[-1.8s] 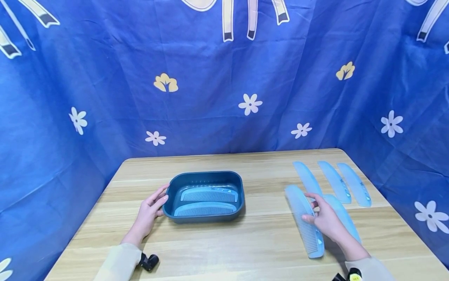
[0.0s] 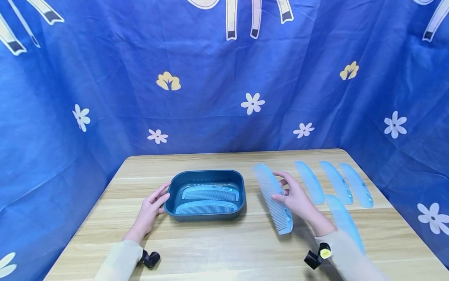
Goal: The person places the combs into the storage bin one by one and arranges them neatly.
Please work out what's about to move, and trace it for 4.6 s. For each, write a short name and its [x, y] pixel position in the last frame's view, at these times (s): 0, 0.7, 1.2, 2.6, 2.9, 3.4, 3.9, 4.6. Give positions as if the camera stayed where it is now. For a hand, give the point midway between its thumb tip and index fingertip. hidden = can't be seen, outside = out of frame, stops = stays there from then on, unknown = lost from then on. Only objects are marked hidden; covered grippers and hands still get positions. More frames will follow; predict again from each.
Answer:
light blue plastic comb: [274, 198] [260, 190] [251, 185] [226, 174] [222, 179] [214, 186] [209, 194] [206, 203]
right hand: [261, 185] [247, 178] [240, 172] [215, 163] [210, 169] [201, 177] [195, 187] [190, 199]

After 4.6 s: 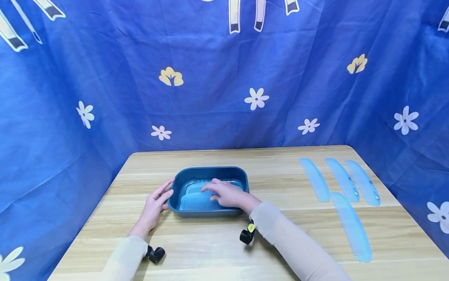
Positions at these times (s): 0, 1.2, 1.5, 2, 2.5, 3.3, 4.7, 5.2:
right hand: [193, 196] [198, 196] [200, 194] [204, 189] [212, 183] [229, 173] [272, 169] [285, 168]

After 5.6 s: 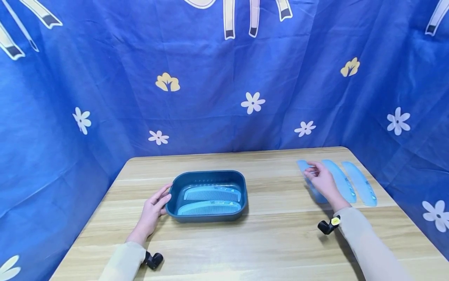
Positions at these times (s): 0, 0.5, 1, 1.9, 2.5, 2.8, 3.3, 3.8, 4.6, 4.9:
light blue plastic comb: [310, 180] [310, 180] [313, 181] [311, 183] [308, 181] [305, 180] [301, 181] [296, 181] [287, 181] [282, 183]
right hand: [296, 168] [302, 170] [301, 175] [300, 175] [298, 172] [295, 171] [291, 171] [286, 170] [276, 169] [271, 170]

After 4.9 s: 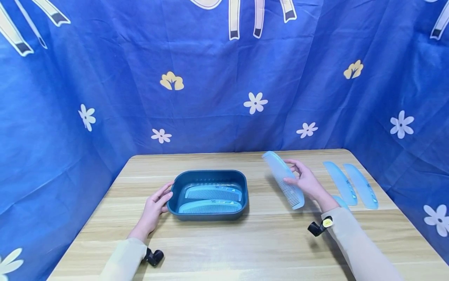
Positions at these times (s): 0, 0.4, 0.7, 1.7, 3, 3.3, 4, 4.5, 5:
light blue plastic comb: [284, 180] [279, 180] [274, 180] [253, 174] [226, 170] [222, 171] [214, 179] [214, 185] [213, 191]
right hand: [273, 170] [268, 171] [263, 171] [242, 166] [216, 163] [212, 164] [201, 173] [199, 182] [198, 187]

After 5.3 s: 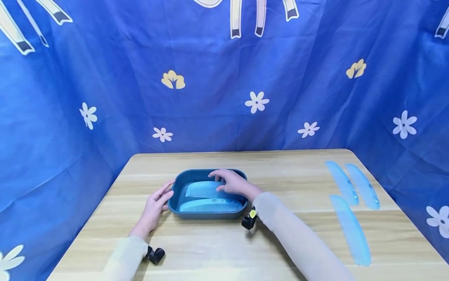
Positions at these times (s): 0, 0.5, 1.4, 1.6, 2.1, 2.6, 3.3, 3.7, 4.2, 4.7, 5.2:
right hand: [199, 183] [200, 177] [206, 176] [208, 175] [216, 174] [227, 174] [239, 178] [247, 180] [257, 184] [270, 186] [283, 188]

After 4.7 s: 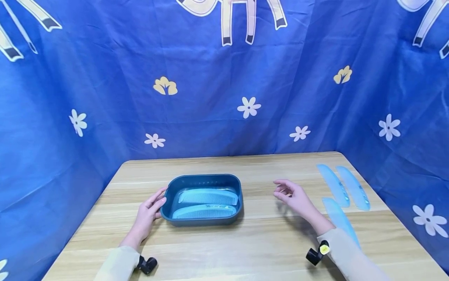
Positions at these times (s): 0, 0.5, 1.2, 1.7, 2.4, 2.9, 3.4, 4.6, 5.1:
light blue plastic comb: [342, 221] [342, 221] [342, 221] [342, 221] [342, 221] [342, 221] [345, 232] stops
right hand: [263, 189] [277, 191] [294, 194] [306, 197] [328, 208] [333, 219] stops

